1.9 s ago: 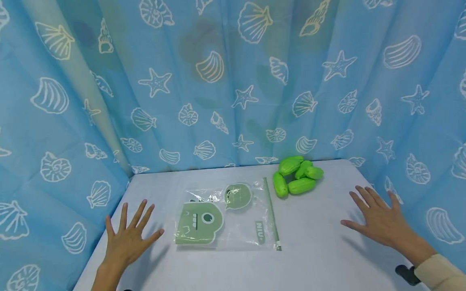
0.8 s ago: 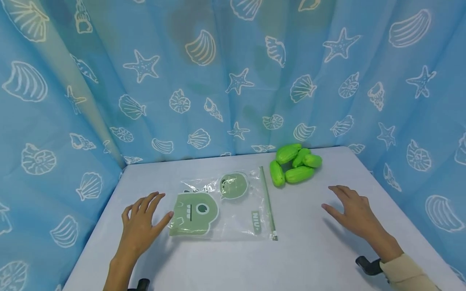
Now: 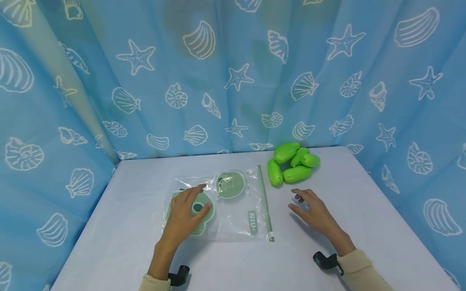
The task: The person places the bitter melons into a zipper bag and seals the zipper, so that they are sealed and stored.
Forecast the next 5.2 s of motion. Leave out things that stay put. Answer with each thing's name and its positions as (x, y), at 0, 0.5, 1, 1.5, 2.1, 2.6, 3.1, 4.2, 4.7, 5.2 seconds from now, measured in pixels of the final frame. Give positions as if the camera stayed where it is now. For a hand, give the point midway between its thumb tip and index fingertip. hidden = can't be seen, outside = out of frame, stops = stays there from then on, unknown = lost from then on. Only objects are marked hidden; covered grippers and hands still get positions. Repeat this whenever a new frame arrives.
left hand: (213, 193) (234, 194) (245, 195) (253, 195) (266, 192) (268, 196) (260, 197) (249, 187) stops
right hand: (292, 196) (278, 196) (271, 196) (269, 197) (269, 199) (270, 199) (267, 200) (267, 199) (268, 198) (303, 170)

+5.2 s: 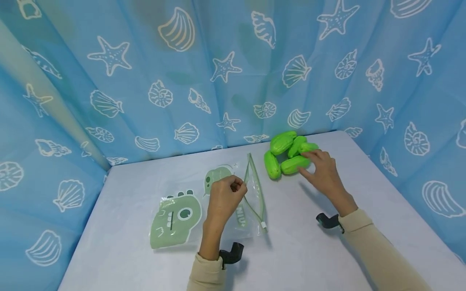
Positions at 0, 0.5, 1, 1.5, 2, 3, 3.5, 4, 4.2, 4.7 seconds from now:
green bitter melon: (309, 148) (309, 148) (307, 148) (310, 147) (310, 145) (285, 163) (272, 171) (265, 177) (263, 178) (256, 181)
right hand: (300, 161) (306, 149) (306, 149) (311, 147) (312, 146) (296, 162) (287, 169) (278, 174) (276, 174) (267, 178)

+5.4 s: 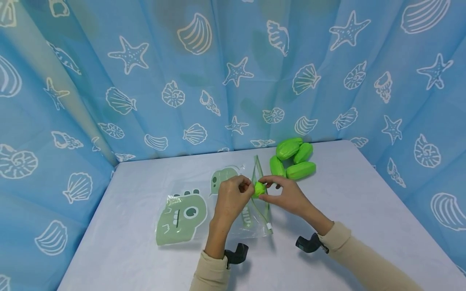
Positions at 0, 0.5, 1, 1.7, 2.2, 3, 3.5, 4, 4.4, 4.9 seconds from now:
green bitter melon: (301, 171) (301, 171) (301, 171) (301, 171) (301, 171) (301, 171) (299, 172) (303, 169) (297, 175) (292, 179)
right hand: (261, 187) (257, 193) (257, 194) (284, 175) (306, 169) (310, 168) (308, 168) (313, 171) (309, 176) (304, 179)

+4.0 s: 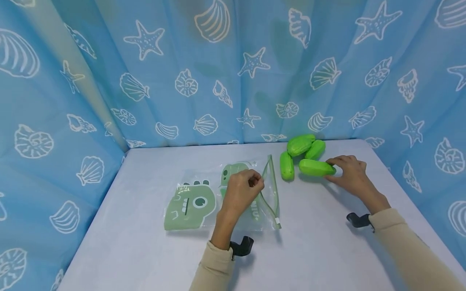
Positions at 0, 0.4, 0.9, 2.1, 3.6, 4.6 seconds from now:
green bitter melon: (317, 168) (311, 173) (305, 177) (282, 181) (268, 184) (267, 188)
right hand: (325, 170) (321, 175) (316, 178) (290, 180) (267, 182) (292, 167)

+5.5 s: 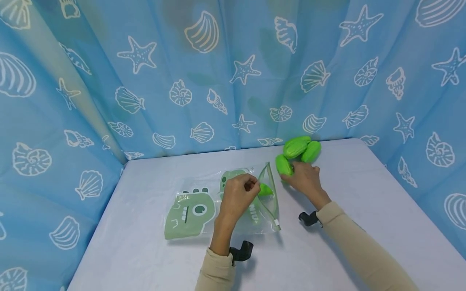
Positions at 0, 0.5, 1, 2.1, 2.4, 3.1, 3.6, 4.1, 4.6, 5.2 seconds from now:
green bitter melon: (284, 167) (284, 170) (289, 174) (290, 190) (285, 194) (283, 203) (282, 205) (272, 204) (265, 202) (257, 201)
right hand: (288, 173) (290, 173) (296, 177) (301, 193) (297, 197) (293, 202) (291, 204) (280, 202) (270, 200) (262, 198)

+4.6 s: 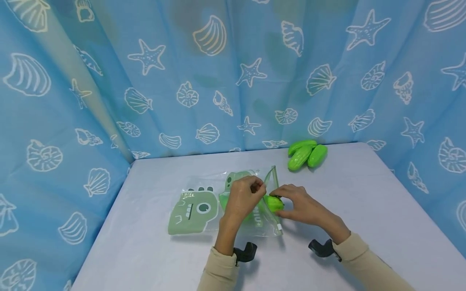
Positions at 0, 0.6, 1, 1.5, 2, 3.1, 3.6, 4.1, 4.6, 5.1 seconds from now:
green bitter melon: (269, 204) (261, 203) stops
green bitter melon: (317, 156) (317, 156) (317, 156) (317, 156) (317, 155) (325, 154) (327, 162) (317, 169) (309, 174) (300, 182)
right hand: (274, 202) (266, 199) (272, 194) (295, 175) (315, 157) (326, 157) (328, 165) (320, 171) (313, 176) (303, 183)

